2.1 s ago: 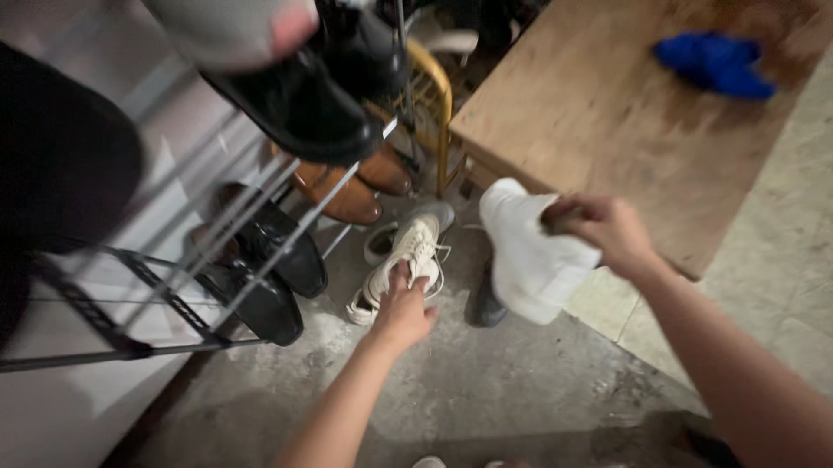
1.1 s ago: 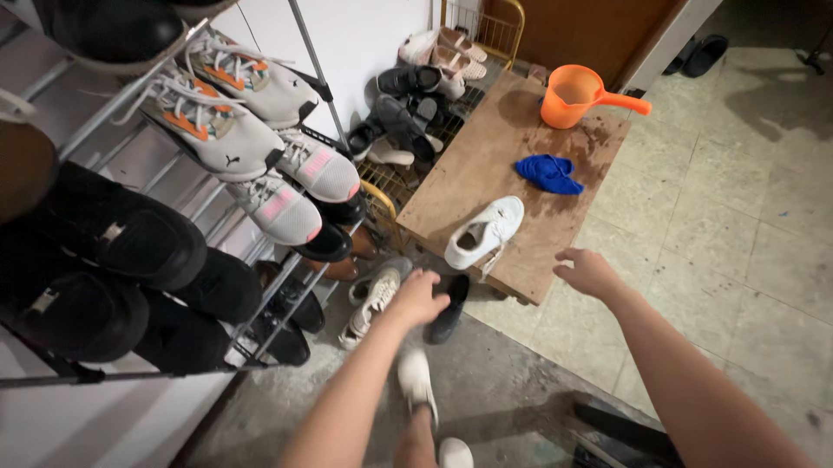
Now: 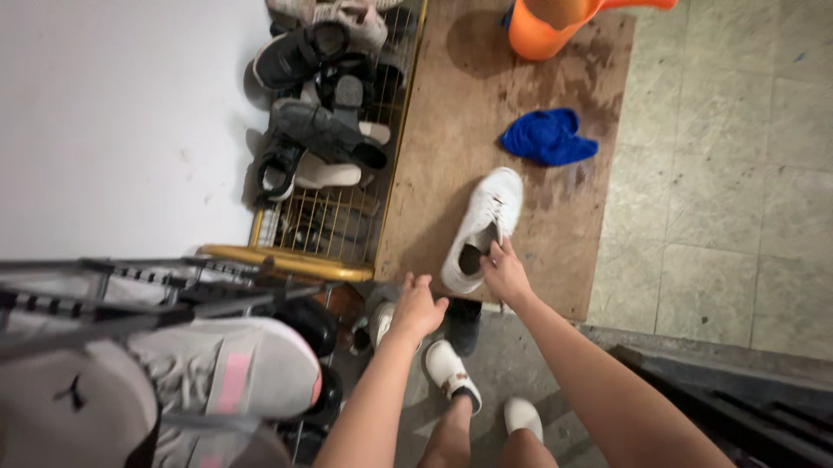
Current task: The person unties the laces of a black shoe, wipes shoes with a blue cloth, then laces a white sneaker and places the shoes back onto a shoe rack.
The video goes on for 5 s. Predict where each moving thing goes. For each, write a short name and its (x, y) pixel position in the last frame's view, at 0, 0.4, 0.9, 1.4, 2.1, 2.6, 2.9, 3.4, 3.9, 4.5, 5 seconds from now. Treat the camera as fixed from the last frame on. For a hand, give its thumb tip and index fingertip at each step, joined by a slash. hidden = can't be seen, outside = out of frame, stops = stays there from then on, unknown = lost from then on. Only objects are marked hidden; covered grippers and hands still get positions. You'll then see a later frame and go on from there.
white sneaker: (484, 226) (467, 178) (470, 163) (458, 178) (571, 105) (564, 130) (649, 119) (498, 103) (546, 86) (570, 87) (587, 5)
blue cloth: (547, 138) (547, 138) (547, 138) (552, 146) (597, 148) (691, 193) (660, 76) (604, 39) outside outside outside
left hand: (445, 300)/(426, 274) (452, 265)/(434, 242) (469, 217)/(456, 211) (432, 184)/(443, 195) (501, 137)/(520, 133) (479, 137)/(529, 122) (525, 133)/(596, 104) (503, 99)/(555, 96) (513, 83)/(570, 71) (553, 87)/(603, 88) (523, 15)/(587, 23)
right hand: (483, 260)/(491, 254) (474, 208)/(480, 197) (536, 193)/(533, 181) (560, 158)/(573, 140) (613, 106)/(588, 107) (709, 175)/(688, 155) (551, 192)/(561, 116) (553, 111)/(539, 119) outside outside (623, 7)/outside

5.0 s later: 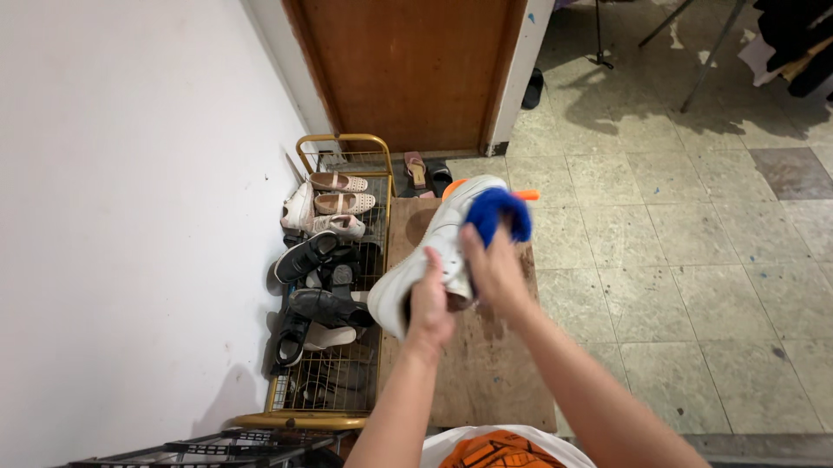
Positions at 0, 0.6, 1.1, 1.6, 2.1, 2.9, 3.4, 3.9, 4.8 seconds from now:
white sneaker: (437, 254) (437, 243) (476, 222) (473, 264) (424, 222) (416, 198) (410, 218) (435, 227) (381, 236)
blue cloth: (497, 216) (481, 169) (478, 262) (531, 98) (456, 254) (435, 236) (440, 199) (484, 145) (426, 215)
left hand: (423, 246)/(458, 237) (412, 231)/(448, 215) (413, 246)/(451, 223) (412, 268)/(452, 241) (378, 223)/(415, 202) (359, 198)/(404, 183) (347, 214)/(401, 196) (361, 218)/(421, 203) (378, 206)/(422, 182)
right hand: (468, 232)/(481, 219) (464, 195)/(473, 161) (497, 311)/(486, 268) (582, 48)/(571, 69) (445, 306)/(445, 265) (419, 256)/(432, 215) (422, 245)/(443, 202) (459, 133)/(467, 146) (419, 234)/(433, 200)

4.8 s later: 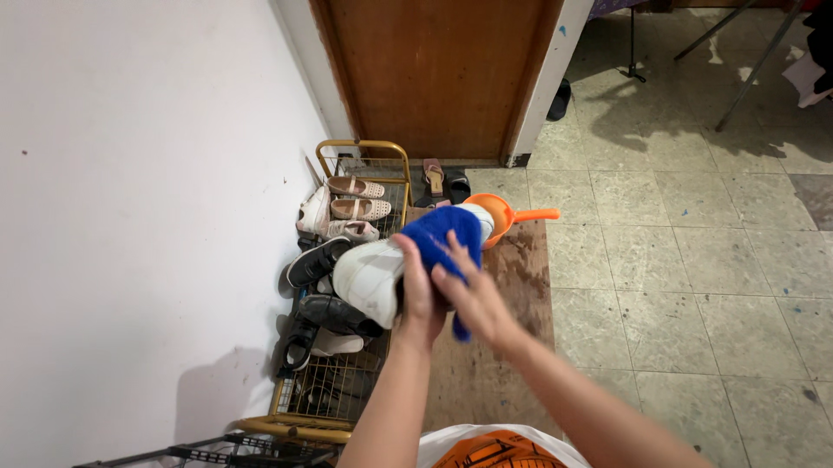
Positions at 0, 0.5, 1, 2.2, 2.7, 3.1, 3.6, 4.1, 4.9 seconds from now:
white sneaker: (397, 266) (418, 266) (409, 260) (412, 253) (416, 234) (456, 265) (429, 232) (446, 237) (441, 252)
blue cloth: (444, 247) (481, 206) (477, 200) (502, 218) (447, 255) (478, 177) (460, 254) (463, 153) (458, 172)
left hand: (396, 238)/(442, 212) (424, 248)/(457, 221) (415, 245)/(451, 219) (438, 256)/(441, 235) (377, 228)/(415, 214) (421, 241)/(452, 231) (383, 220)/(423, 208) (393, 213)/(440, 204) (397, 220)/(437, 213)
right hand: (436, 268)/(453, 230) (475, 202)/(494, 202) (468, 184)/(484, 166) (505, 172)/(492, 194) (447, 293)/(448, 257) (468, 178)/(463, 159) (454, 305)/(454, 265) (465, 161)/(467, 123) (453, 186)/(458, 155)

